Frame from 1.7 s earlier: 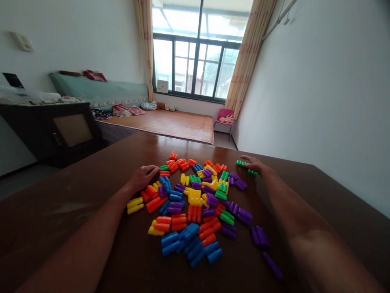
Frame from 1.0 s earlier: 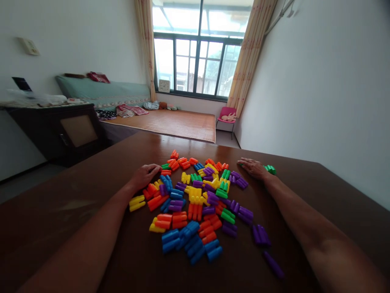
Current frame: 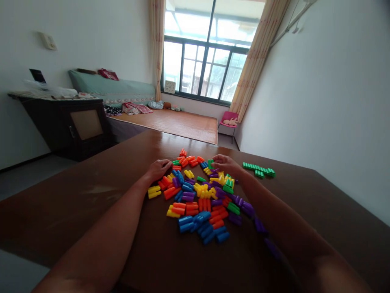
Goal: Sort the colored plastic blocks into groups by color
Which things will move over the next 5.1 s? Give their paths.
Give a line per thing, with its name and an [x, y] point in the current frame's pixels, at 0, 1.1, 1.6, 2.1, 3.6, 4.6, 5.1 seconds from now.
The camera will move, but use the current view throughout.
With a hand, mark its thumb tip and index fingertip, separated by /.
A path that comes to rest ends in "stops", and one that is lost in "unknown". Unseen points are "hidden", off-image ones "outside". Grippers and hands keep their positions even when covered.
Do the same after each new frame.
green plastic block: [211, 164] [266, 170] [267, 175] hidden hidden hidden hidden
green plastic block: [228, 189] [228, 189] [220, 183] [247, 171] [249, 171] stops
green plastic block: [230, 181] [230, 181] [230, 181] [230, 181] [230, 181] [262, 169] hidden
right hand: [212, 165]/[213, 161] [259, 169]/[261, 168] [222, 184]/[218, 179] [245, 171]/[249, 171] [250, 168]/[249, 164] [259, 173]/[258, 168] [261, 174]/[253, 168]

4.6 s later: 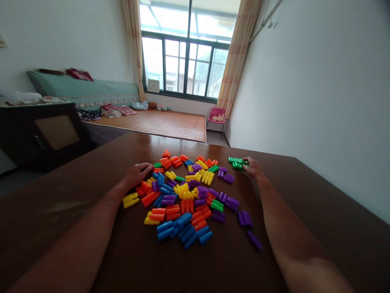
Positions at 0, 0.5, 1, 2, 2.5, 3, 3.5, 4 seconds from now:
green plastic block: [213, 168] [213, 168] [212, 169] [210, 165] [189, 175] [229, 169] [251, 165] [252, 168]
left hand: [154, 167]/[155, 169] [154, 167]/[154, 169] [154, 167]/[154, 169] [154, 167]/[155, 169] [185, 177]/[189, 172] [175, 174]/[177, 172] [176, 177]/[179, 173] [181, 176]/[179, 173]
right hand: [244, 166]/[243, 162] [246, 167]/[239, 162] [217, 172]/[211, 168] [209, 169]/[206, 165] [194, 178]/[192, 175] unknown

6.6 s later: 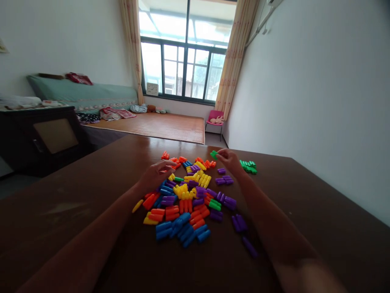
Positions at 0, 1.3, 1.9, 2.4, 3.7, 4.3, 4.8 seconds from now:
green plastic block: [215, 204] [215, 204] [211, 199] [224, 173] [231, 166] [231, 166] hidden
small green plastic block: [179, 179] [179, 179] [172, 174] [169, 173] [169, 174] [188, 170] [244, 165]
left hand: [175, 171]/[176, 167] [173, 177]/[181, 174] [169, 177]/[176, 173] [168, 175]/[174, 171] [168, 177]/[174, 173] [184, 183]/[185, 179] [162, 163]/[164, 162]
right hand: [216, 158]/[219, 157] [198, 188]/[196, 183] [215, 202]/[208, 196] [225, 177]/[225, 171] [230, 159]/[236, 159] [193, 173]/[192, 171] [244, 165]/[243, 162]

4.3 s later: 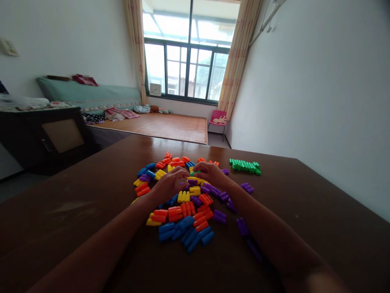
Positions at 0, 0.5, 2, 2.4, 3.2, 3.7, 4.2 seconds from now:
small green plastic block: [191, 170] [248, 165] hidden hidden hidden hidden hidden
purple plastic block: [225, 172] [225, 172] [224, 171] [233, 177] stops
purple plastic block: [247, 187] [247, 187] [247, 187] [247, 187] [247, 187] [256, 179] [246, 177]
left hand: [188, 183]/[188, 179] [165, 163]/[167, 162] [153, 164]/[157, 162] [135, 160]/[136, 157] [136, 168]/[136, 166] [140, 168]/[141, 165] [141, 168]/[143, 165]
right hand: [196, 174]/[196, 171] [249, 165]/[247, 162] [226, 170]/[221, 169] [239, 176]/[234, 171] [244, 171]/[247, 176] [246, 181]/[242, 172] [236, 176]/[233, 171]

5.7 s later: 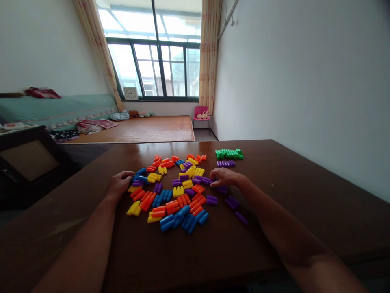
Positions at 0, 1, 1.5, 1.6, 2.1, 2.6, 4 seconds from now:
purple plastic block: [222, 190] [235, 189] [221, 170] [220, 169] [220, 169] [220, 169] hidden
purple plastic block: [213, 183] [237, 162] [237, 162] [237, 162] [237, 162] hidden hidden
purple plastic block: [205, 181] [205, 181] [205, 181] [205, 181] [207, 179] [226, 165] hidden
purple plastic block: [197, 179] [197, 179] [197, 179] [197, 179] [197, 179] [197, 179] [216, 179]
right hand: [214, 187]/[212, 181] [235, 186]/[234, 182] [222, 174]/[220, 169] [221, 172]/[220, 168] [210, 183]/[209, 178] [228, 166]/[230, 165] [216, 175]/[219, 176]

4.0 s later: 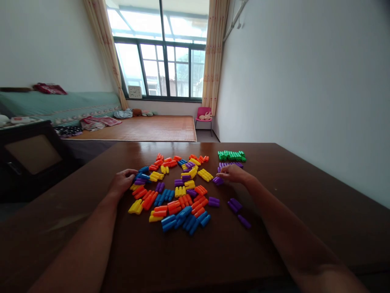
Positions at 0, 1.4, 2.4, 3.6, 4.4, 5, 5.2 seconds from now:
purple plastic block: [218, 180] [224, 167] hidden hidden hidden hidden hidden
purple plastic block: [214, 202] [214, 202] [215, 183] hidden hidden hidden hidden
purple plastic block: [235, 205] [235, 205] [235, 205] [234, 206] [233, 164] [227, 163] hidden
right hand: [218, 176]/[221, 178] [221, 169]/[220, 163] [217, 180]/[212, 178] [228, 205]/[230, 197] [229, 160]/[232, 161] [220, 160]/[223, 162] [219, 157]/[223, 160]

